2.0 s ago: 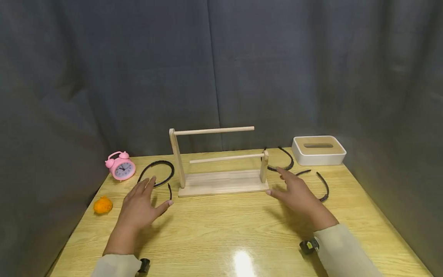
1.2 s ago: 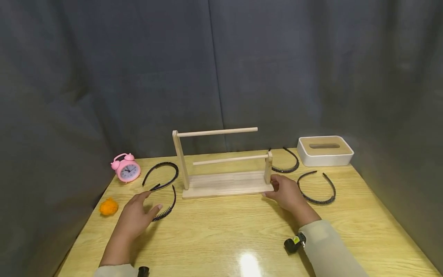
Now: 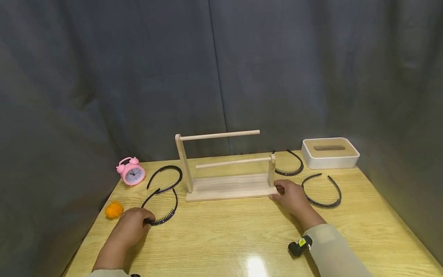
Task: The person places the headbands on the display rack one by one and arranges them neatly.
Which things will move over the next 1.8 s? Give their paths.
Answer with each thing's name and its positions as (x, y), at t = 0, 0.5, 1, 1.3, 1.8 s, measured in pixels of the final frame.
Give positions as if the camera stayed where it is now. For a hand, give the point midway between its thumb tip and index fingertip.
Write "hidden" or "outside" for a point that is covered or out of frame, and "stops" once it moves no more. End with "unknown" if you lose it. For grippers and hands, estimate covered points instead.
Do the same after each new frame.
dark blue toothed headband: (160, 207) (160, 208) (165, 209) (164, 199) (167, 160)
left hand: (158, 218) (160, 221) (165, 215) (165, 203) (158, 165)

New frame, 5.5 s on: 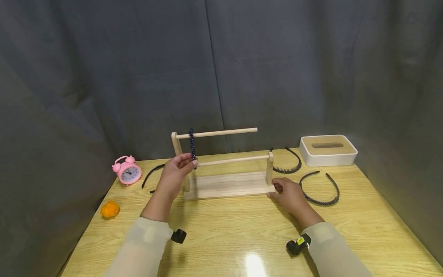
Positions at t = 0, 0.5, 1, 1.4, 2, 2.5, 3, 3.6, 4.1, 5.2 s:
left hand: (198, 157) (199, 165) (196, 153) (194, 148) (194, 149) (194, 149) (196, 150) (195, 149) (194, 150) (207, 145)

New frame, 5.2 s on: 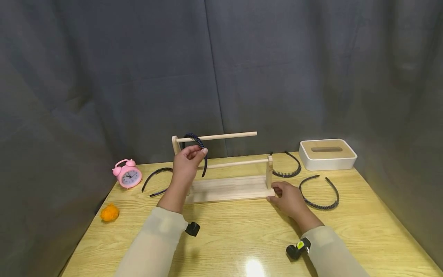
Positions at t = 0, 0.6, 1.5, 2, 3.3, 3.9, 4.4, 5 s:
dark blue toothed headband: (159, 181) (159, 181) (159, 181) (159, 181) (163, 184) (161, 198) (156, 202) (156, 198)
left hand: (206, 148) (203, 156) (199, 158) (170, 172) (170, 192) (165, 211) (171, 212) (166, 204)

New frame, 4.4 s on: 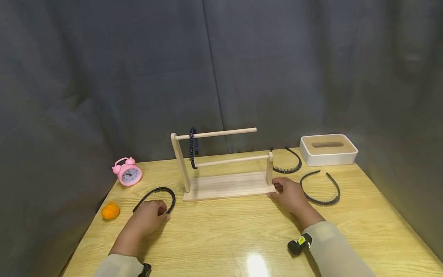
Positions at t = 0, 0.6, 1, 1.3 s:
dark blue toothed headband: (155, 200) (155, 196) (150, 187) (137, 173)
left hand: (172, 210) (166, 202) (151, 187) (137, 178)

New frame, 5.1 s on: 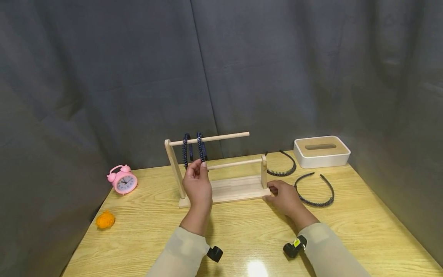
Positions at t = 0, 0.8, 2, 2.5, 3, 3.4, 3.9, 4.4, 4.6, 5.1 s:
dark blue toothed headband: (314, 190) (314, 190) (314, 190) (314, 190) (314, 190) (314, 190) (314, 191) (315, 191) (314, 187) (300, 169)
left hand: (206, 160) (197, 169) (187, 198) stops
right hand: (264, 188) (263, 187) (264, 187) (264, 188) (267, 187) (300, 192) (309, 199) (314, 203) (310, 197) (309, 171)

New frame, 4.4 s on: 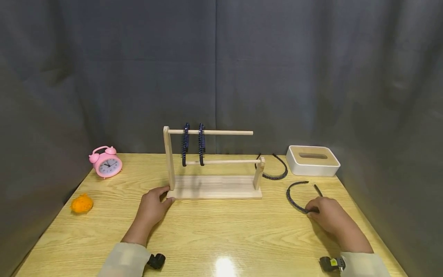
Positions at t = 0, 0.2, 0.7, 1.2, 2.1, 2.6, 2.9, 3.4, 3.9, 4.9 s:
dark blue toothed headband: (305, 197) (304, 194) (298, 175) (280, 146) (244, 141) (228, 147) (224, 146) stops
right hand: (302, 208) (300, 202) (308, 178) (289, 145) (246, 134) (230, 140) (224, 141) (224, 138) (226, 139) (279, 174)

